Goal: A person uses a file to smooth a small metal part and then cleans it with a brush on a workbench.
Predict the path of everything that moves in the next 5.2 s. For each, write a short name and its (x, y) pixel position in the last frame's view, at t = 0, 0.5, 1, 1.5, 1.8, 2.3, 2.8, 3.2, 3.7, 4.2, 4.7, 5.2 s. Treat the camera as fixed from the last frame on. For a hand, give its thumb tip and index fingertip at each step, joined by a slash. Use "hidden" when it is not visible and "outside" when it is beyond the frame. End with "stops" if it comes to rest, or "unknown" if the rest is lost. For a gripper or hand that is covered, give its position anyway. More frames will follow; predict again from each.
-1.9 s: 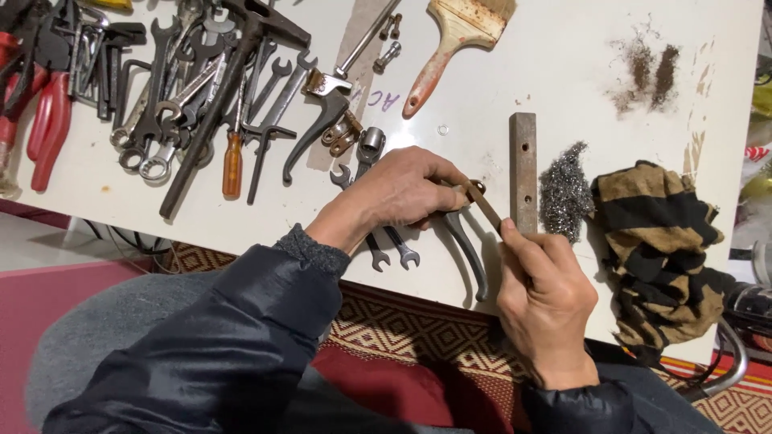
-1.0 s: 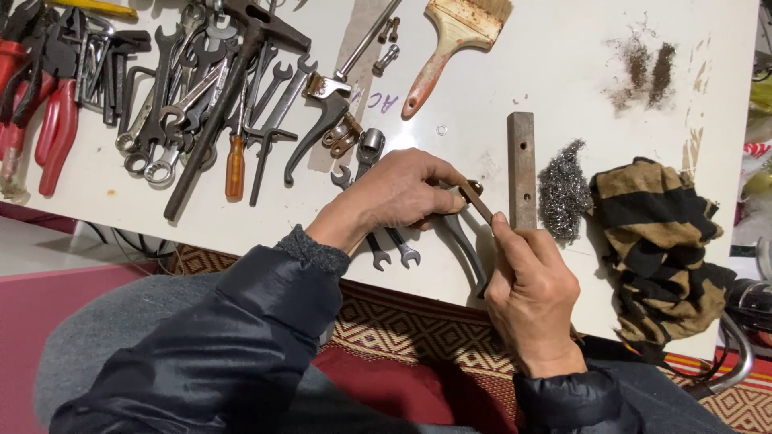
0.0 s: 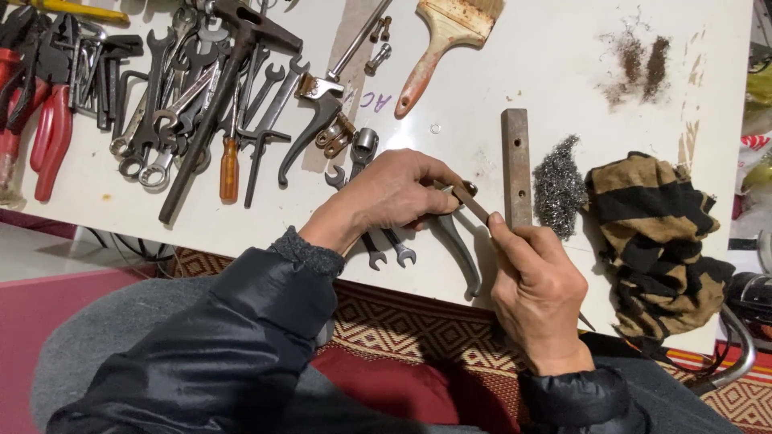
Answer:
flat metal hand file: (481, 213) (488, 220) (485, 220) (475, 213) (521, 219) (536, 222) (538, 225) (531, 232) (501, 237) (487, 247) (473, 244) (463, 235)
dark brake lever with rusty metal bracket: (448, 227) (447, 230) (444, 227) (447, 228) (454, 226) (475, 204) (464, 223) (447, 219) (438, 186) (437, 199) (449, 200) (456, 200)
left hand: (456, 203)/(462, 196) (449, 206)/(454, 190) (450, 204)/(453, 189) (456, 206)/(465, 198) (463, 209)/(465, 187) (470, 193)/(463, 164) (464, 200)/(452, 201) (444, 202)/(435, 181) (437, 201)/(406, 165) (421, 217)/(424, 158) (430, 213)/(416, 189) (430, 212)/(418, 197)
right hand: (500, 239)/(494, 219) (507, 239)/(495, 231) (502, 236)/(493, 231) (496, 236)/(487, 216) (530, 247)/(534, 221) (542, 248)/(547, 219) (545, 251)/(550, 222) (538, 254)/(539, 226) (511, 260)/(510, 235) (498, 264)/(492, 243) (482, 260)/(476, 237) (469, 253)/(468, 227)

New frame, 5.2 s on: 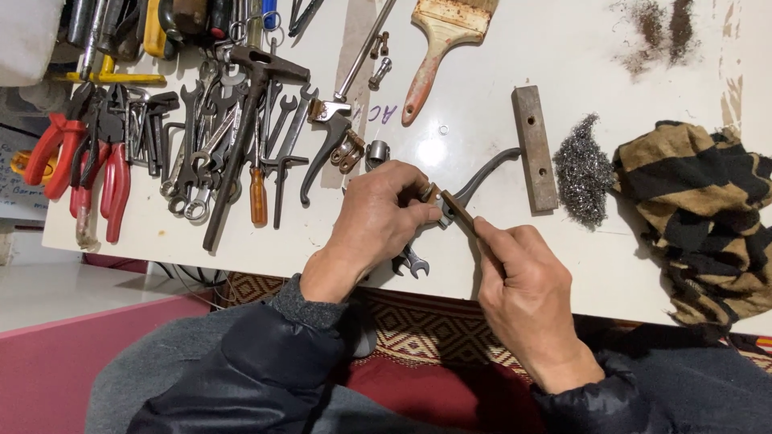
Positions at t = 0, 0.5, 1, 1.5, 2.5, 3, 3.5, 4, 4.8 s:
left hand: (439, 210)/(426, 196) (441, 209)/(427, 194) (438, 205)/(426, 187) (436, 208)/(425, 191) (438, 211)/(429, 194) (439, 210)/(434, 184) (448, 214)/(441, 179) stops
right hand: (482, 246)/(477, 220) (480, 239)/(474, 216) (489, 238)/(475, 226) (483, 234)/(469, 222) (491, 235)/(477, 226) (488, 236)/(475, 224) (493, 254)/(482, 229) stops

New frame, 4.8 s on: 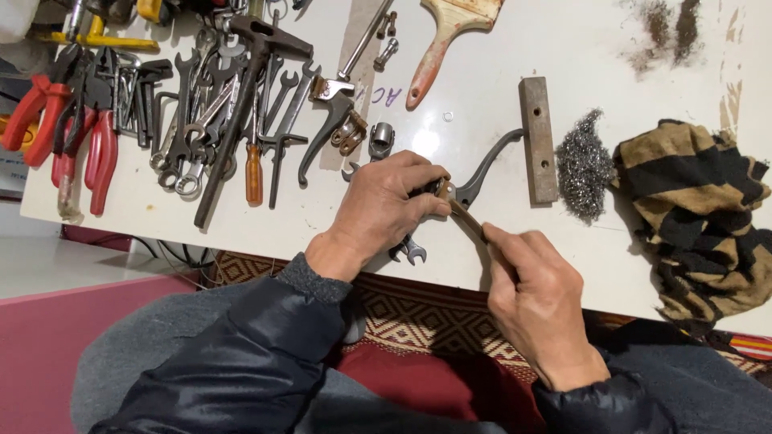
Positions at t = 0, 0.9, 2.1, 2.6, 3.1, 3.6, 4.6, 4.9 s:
flat metal hand file: (479, 230) (483, 232) (483, 227) (481, 225) (482, 230) (488, 226) (475, 218) (473, 215)
right hand: (495, 253)/(485, 228) (492, 251)/(493, 228) (499, 241)/(490, 229) (496, 239)/(486, 227) (493, 243)/(485, 227) (514, 255)/(495, 221) stops

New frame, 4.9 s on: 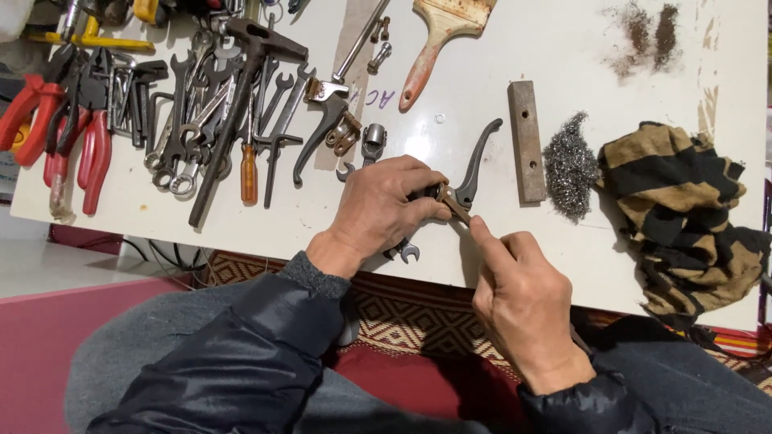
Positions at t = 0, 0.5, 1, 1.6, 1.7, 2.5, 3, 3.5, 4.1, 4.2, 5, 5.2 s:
flat metal hand file: (464, 216) (464, 209) (464, 208) (467, 217) (466, 221) (472, 229) (469, 225) (468, 224) (474, 228) (472, 225) (471, 223) (479, 228)
right hand: (501, 259)/(476, 219) (493, 255)/(478, 209) (494, 244)/(473, 220) (499, 252)/(478, 222) (500, 254)/(477, 228) (491, 252)/(479, 232) (485, 245)/(479, 231) (488, 244)/(477, 232) (501, 248)/(483, 240) (500, 245)/(481, 240) (497, 241)/(479, 236) (506, 245)/(489, 240)

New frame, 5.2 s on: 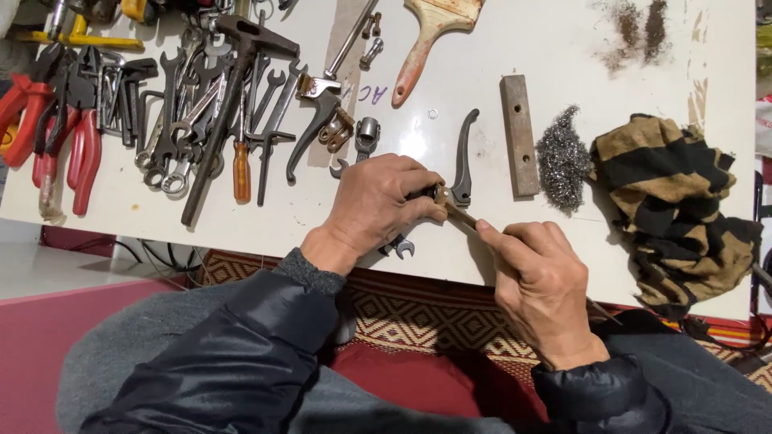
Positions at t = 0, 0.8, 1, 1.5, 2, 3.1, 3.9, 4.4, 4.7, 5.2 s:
flat metal hand file: (470, 222) (471, 217) (467, 214) (472, 215) (485, 214) (476, 217) (504, 206) (494, 228) (487, 233) (489, 233)
dark brake lever with rusty metal bracket: (461, 188) (463, 187) (462, 188) (461, 186) (466, 185) (474, 195) (451, 221) (458, 219) (447, 212) (459, 231)
left hand: (447, 215)/(438, 181) (450, 214)/(441, 182) (450, 215)/(440, 183) (450, 215)/(440, 181) (445, 209)/(442, 177) (445, 205)/(449, 178) (434, 226)/(436, 188) (444, 218)/(438, 186) (448, 182)/(443, 188) (478, 199)/(447, 179)
right hand: (497, 239)/(480, 234) (497, 231)/(483, 231) (494, 230)/(477, 231) (498, 228)/(482, 229) (508, 228)/(489, 213) (496, 232)/(480, 218) (527, 233)/(510, 201) (513, 249)/(498, 224) (506, 252)/(492, 232) (507, 254)/(494, 229)

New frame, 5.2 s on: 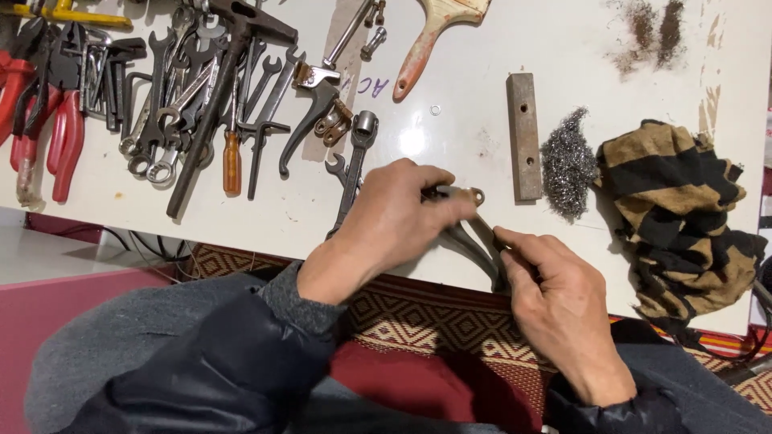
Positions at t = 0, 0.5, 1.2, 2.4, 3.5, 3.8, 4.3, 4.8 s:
flat metal hand file: (490, 236) (511, 240) (502, 213) (542, 210) (508, 218) (508, 217) (514, 220) (530, 228)
dark brake lever with rusty metal bracket: (458, 234) (452, 239) (458, 218) (451, 211) (446, 186) (446, 188) (430, 191) (418, 120)
left hand: (480, 202)/(449, 179) (465, 207)/(454, 189) (473, 199)/(458, 193) (466, 138)/(468, 128) (463, 151)/(454, 149) (463, 150)/(455, 152) (453, 155)/(443, 159) (422, 68)/(431, 74)
right hand: (507, 260)/(495, 233) (521, 259)/(519, 236) (513, 242)/(513, 219) (549, 241)/(555, 216) (548, 235)/(524, 221) (544, 236)/(524, 222) (527, 234)/(529, 213) (500, 93)/(487, 70)

